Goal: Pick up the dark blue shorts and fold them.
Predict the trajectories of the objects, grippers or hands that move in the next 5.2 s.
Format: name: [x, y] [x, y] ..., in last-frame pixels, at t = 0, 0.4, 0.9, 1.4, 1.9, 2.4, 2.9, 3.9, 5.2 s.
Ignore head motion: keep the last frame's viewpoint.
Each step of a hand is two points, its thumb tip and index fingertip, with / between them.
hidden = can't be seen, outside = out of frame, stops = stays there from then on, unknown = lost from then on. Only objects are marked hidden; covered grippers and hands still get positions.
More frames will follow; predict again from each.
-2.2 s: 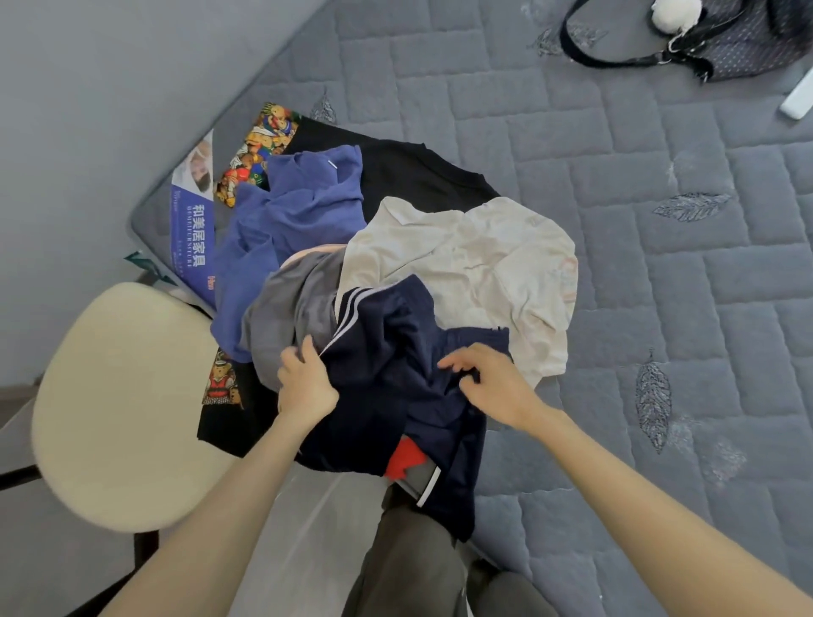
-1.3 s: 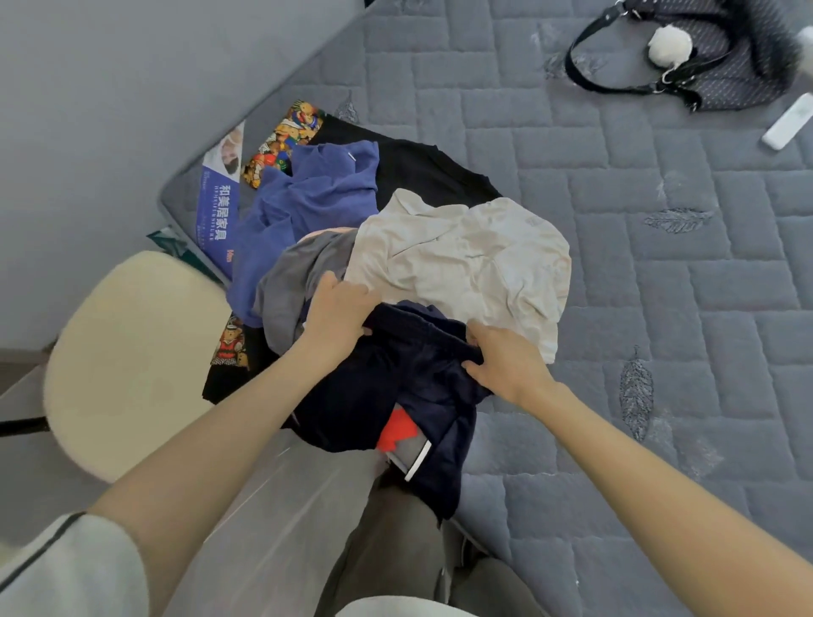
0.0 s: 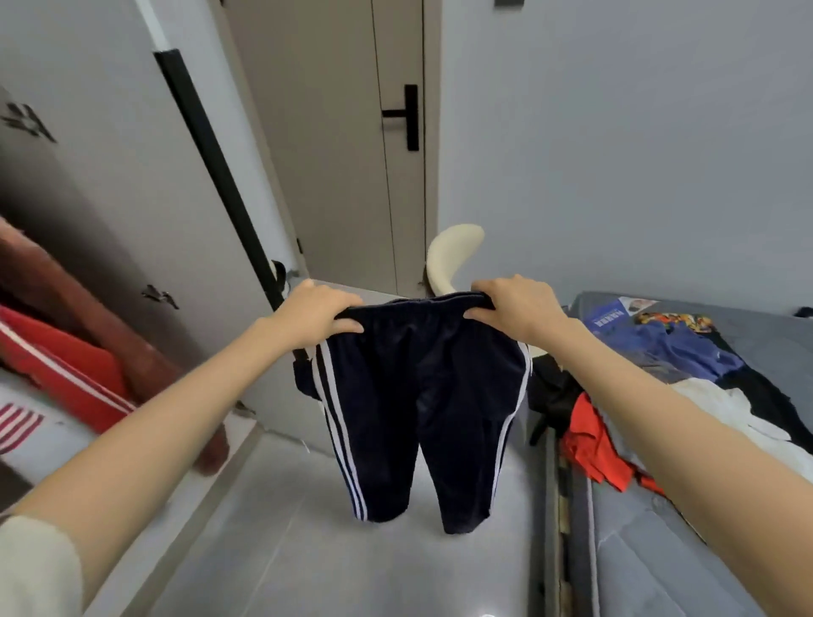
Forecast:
dark blue shorts with white stripes: [419, 388] [353, 404] [355, 382] [409, 362] [425, 367] [393, 355] [443, 349] [538, 253] [516, 335]
left hand: [365, 323]/[349, 327] [286, 312]/[302, 316] [309, 295]/[319, 295] [343, 230]/[390, 247] [384, 264]/[391, 266] [373, 249]/[384, 253] [435, 255]/[442, 248] [531, 189]/[529, 187] [517, 310]/[506, 307]
right hand: [462, 308]/[477, 305] [407, 316]/[390, 319] [329, 291]/[339, 270] [388, 225]/[394, 229] [436, 286]/[435, 259] [447, 270]/[442, 255] [509, 269]/[500, 260] [579, 195]/[577, 190] [544, 325]/[535, 318]

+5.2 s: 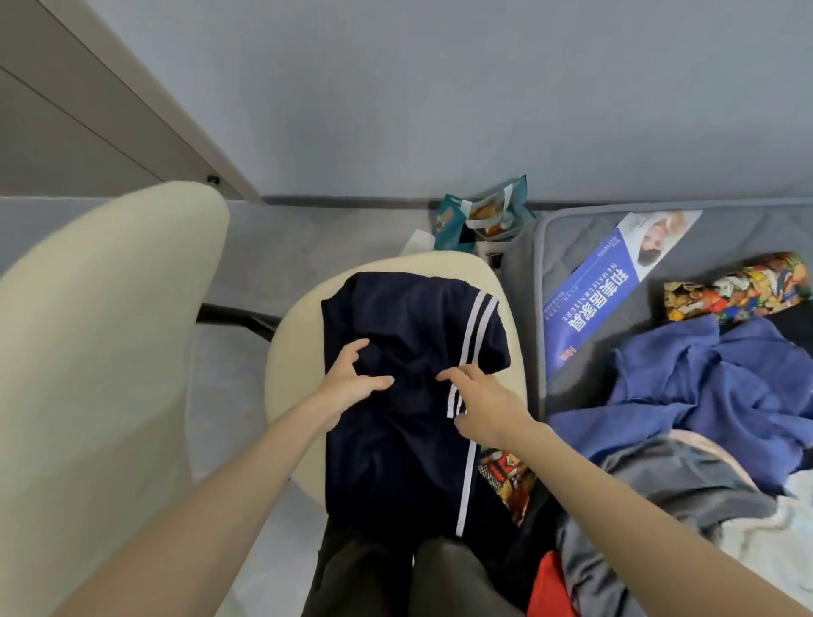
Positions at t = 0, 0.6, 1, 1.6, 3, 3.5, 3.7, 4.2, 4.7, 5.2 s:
dark blue shorts with white stripes: [406, 397] [408, 381] [410, 376] [411, 360] [409, 382] [414, 378] [415, 379] [412, 353] [404, 384] [397, 432]
left hand: [395, 379]/[371, 341] [357, 357]/[347, 298] [383, 316]/[404, 261] [350, 252]/[370, 251] [380, 355]/[407, 305] [390, 321]/[399, 265] [399, 323]/[405, 275] [367, 258]/[384, 250] [351, 370]/[385, 318] [365, 439]/[349, 408]
right hand: [464, 413]/[441, 375] [458, 333]/[454, 321] [464, 320]/[470, 279] [479, 278]/[486, 262] [444, 375]/[435, 323] [471, 326]/[467, 290] [462, 334]/[475, 293] [481, 269]/[476, 255] [482, 373]/[470, 360] [441, 462]/[455, 443]

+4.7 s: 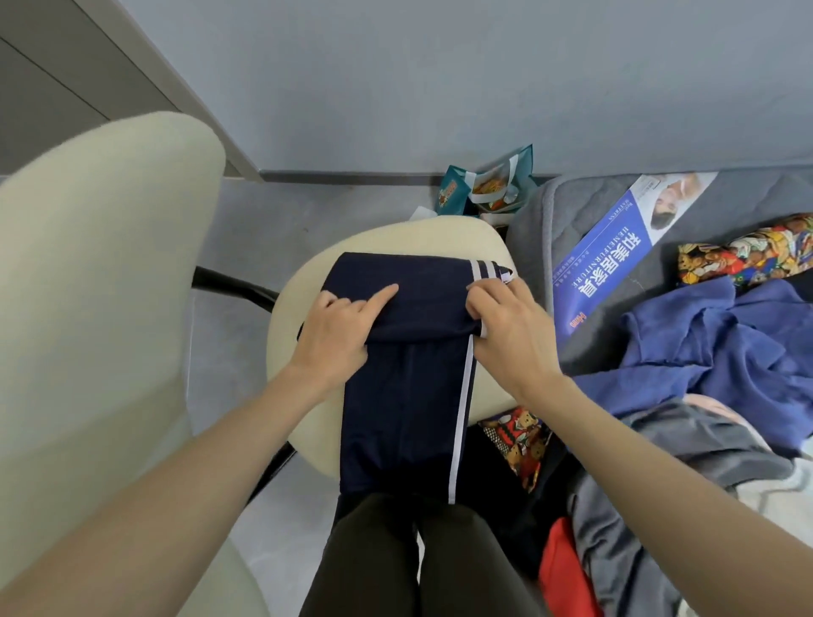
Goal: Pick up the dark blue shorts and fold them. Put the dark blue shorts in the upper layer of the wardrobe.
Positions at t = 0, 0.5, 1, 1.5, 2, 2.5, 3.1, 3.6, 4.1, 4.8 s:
dark blue shorts with white stripes: [412, 346] [406, 392] [409, 382] [409, 388] outside hidden hidden hidden hidden hidden
left hand: [356, 334]/[391, 279] [371, 406]/[353, 375] [383, 346]/[339, 340] [360, 366]/[325, 352] outside unknown
right hand: [492, 333]/[480, 319] [450, 427]/[464, 408] [437, 357]/[484, 357] [436, 368]/[464, 333] outside/[358, 565] unknown

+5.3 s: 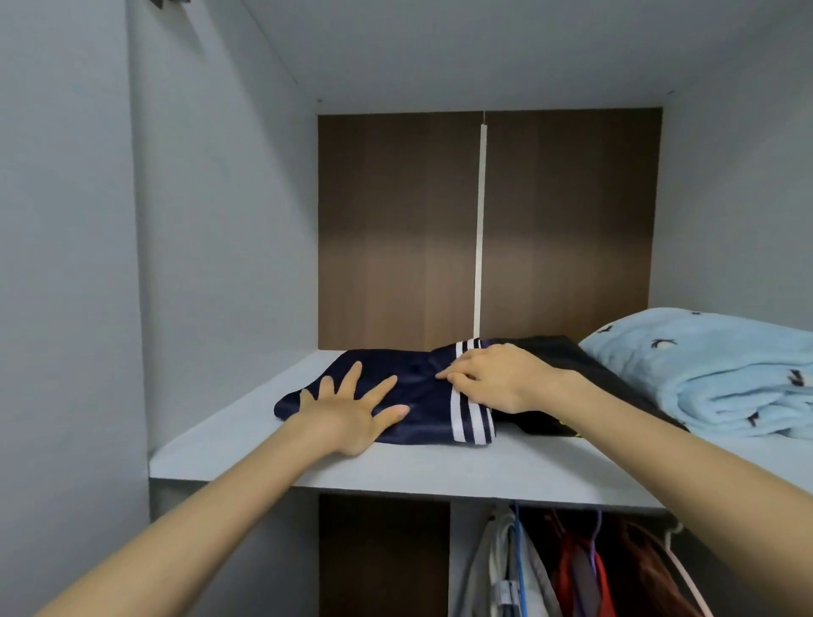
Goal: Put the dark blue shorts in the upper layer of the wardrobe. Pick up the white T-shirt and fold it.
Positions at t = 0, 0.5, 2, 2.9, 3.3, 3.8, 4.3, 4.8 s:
dark blue shorts with white stripes: [400, 394] [396, 382] [433, 399] [433, 399] [433, 399] hidden hidden hidden
left hand: [393, 410]/[392, 371] [379, 371]/[365, 386] [427, 382]/[424, 333] unknown
right hand: [452, 369]/[434, 374] [433, 335]/[420, 339] [546, 416]/[520, 369] unknown

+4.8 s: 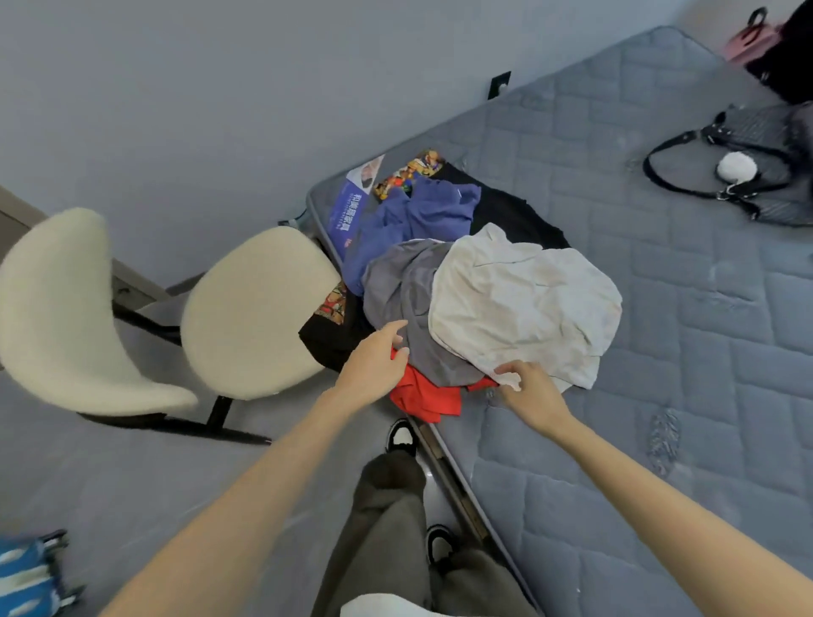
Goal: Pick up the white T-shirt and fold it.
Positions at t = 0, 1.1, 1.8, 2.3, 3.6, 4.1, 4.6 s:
white T-shirt: [523, 308] [522, 288] [641, 497] [649, 528] [586, 555] [601, 537] [603, 508]
left hand: [406, 347]/[405, 317] [465, 319]/[461, 316] [644, 600]/[643, 615] [558, 502]/[553, 469] [425, 587]/[434, 575] [515, 518]/[515, 487] [532, 481]/[525, 482]
right hand: [505, 389]/[496, 373] [512, 337]/[515, 337] outside [641, 587]/[632, 563] outside outside/[582, 608] [571, 530]/[573, 488]

